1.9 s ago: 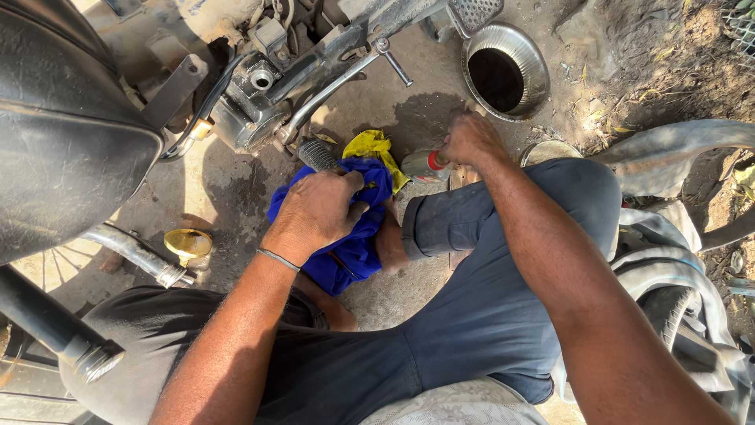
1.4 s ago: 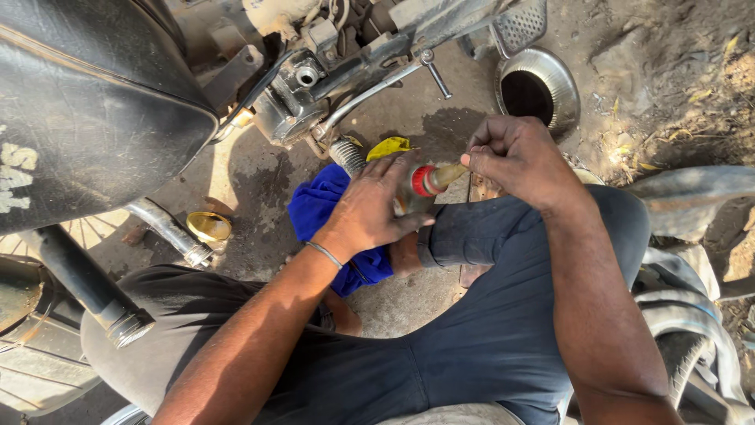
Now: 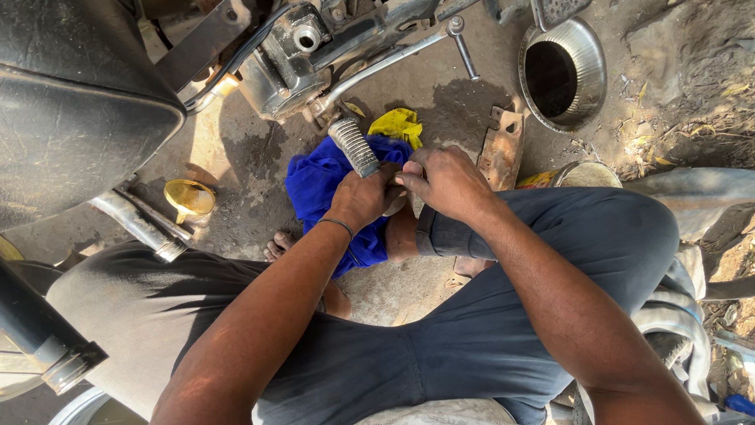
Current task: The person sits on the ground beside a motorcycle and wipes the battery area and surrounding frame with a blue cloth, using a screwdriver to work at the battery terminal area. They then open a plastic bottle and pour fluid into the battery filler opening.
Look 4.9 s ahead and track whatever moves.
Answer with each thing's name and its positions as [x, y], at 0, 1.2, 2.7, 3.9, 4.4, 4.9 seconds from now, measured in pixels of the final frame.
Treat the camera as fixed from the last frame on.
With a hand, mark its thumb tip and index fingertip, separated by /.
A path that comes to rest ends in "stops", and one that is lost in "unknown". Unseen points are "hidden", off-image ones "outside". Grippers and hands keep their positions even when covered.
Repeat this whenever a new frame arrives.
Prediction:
grey plastic oil bottle: [393, 198] [390, 196] [391, 200] [431, 175] [427, 171] [420, 176]
narrow yellowish funnel spout: hidden hidden [406, 168] hidden [405, 100] [405, 91]
red bottle cap: hidden [407, 168] hidden [417, 160] [429, 134] [409, 145]
left hand: [403, 192]/[397, 171] [397, 189]/[391, 168] [416, 186]/[399, 176] [420, 163]/[468, 126] [401, 135]/[398, 104] [401, 103]/[410, 93]
right hand: [401, 182]/[416, 176] [413, 184]/[411, 165] [416, 174]/[413, 143] [412, 204]/[446, 134] [421, 196]/[449, 124] [415, 206]/[439, 138]

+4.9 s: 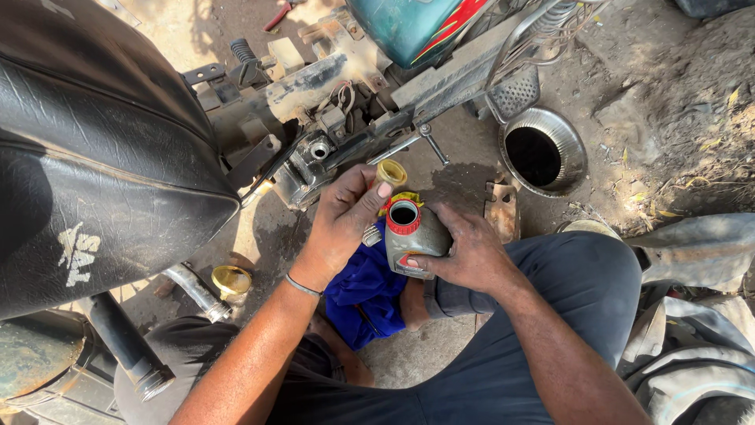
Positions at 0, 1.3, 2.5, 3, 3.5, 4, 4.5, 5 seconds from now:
grey plastic oil bottle: [415, 241] [426, 229] [422, 240] [426, 240] [425, 235] [420, 241] [414, 254] [463, 213]
narrow yellowish funnel spout: [389, 177] [347, 195] [392, 208] [412, 210] [404, 208] [396, 200] [396, 201] [391, 177]
red bottle cap: [403, 217] [408, 216] [410, 203] [422, 215] [430, 196] [418, 196] [421, 192] [402, 209]
left hand: [386, 185]/[394, 178] [379, 187]/[383, 201] [427, 227]/[410, 189] [428, 236]/[422, 179] [427, 230]/[422, 177] [423, 230]/[412, 181] [423, 217]/[402, 174] [408, 199]/[407, 174]
right hand: [414, 266]/[427, 210] [417, 258]/[437, 202] [412, 258]/[427, 216] [419, 252]/[441, 198] [419, 249]/[435, 198] [416, 254]/[429, 198] [412, 261]/[426, 209] [457, 224]/[486, 187]

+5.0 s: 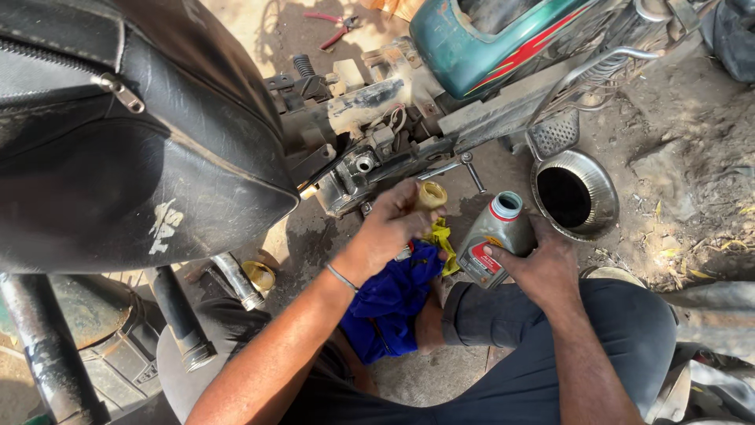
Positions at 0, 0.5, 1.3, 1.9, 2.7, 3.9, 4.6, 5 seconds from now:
grey plastic oil bottle: [493, 242] [479, 246] [476, 252] [475, 251] [472, 252] [472, 177] [436, 178] [438, 176]
narrow yellowish funnel spout: [429, 197] [416, 206] [387, 171] [370, 162] [367, 161] [384, 164] stops
red bottle cap: [431, 230] [412, 243] [412, 243] [412, 243] [412, 243] [412, 243] [412, 243] hidden
left hand: [443, 220]/[445, 196] [417, 213]/[431, 185] [395, 179]/[397, 161] [378, 183]/[374, 149] [372, 176]/[362, 137] [386, 177]/[374, 153] [385, 180]/[374, 160] [387, 181]/[374, 160]
right hand: [486, 252]/[519, 220] [475, 260]/[508, 221] [472, 267]/[503, 230] [470, 266]/[501, 228] [469, 269]/[499, 229] [463, 205]/[491, 148] [436, 209]/[450, 144] [436, 209]/[448, 145]

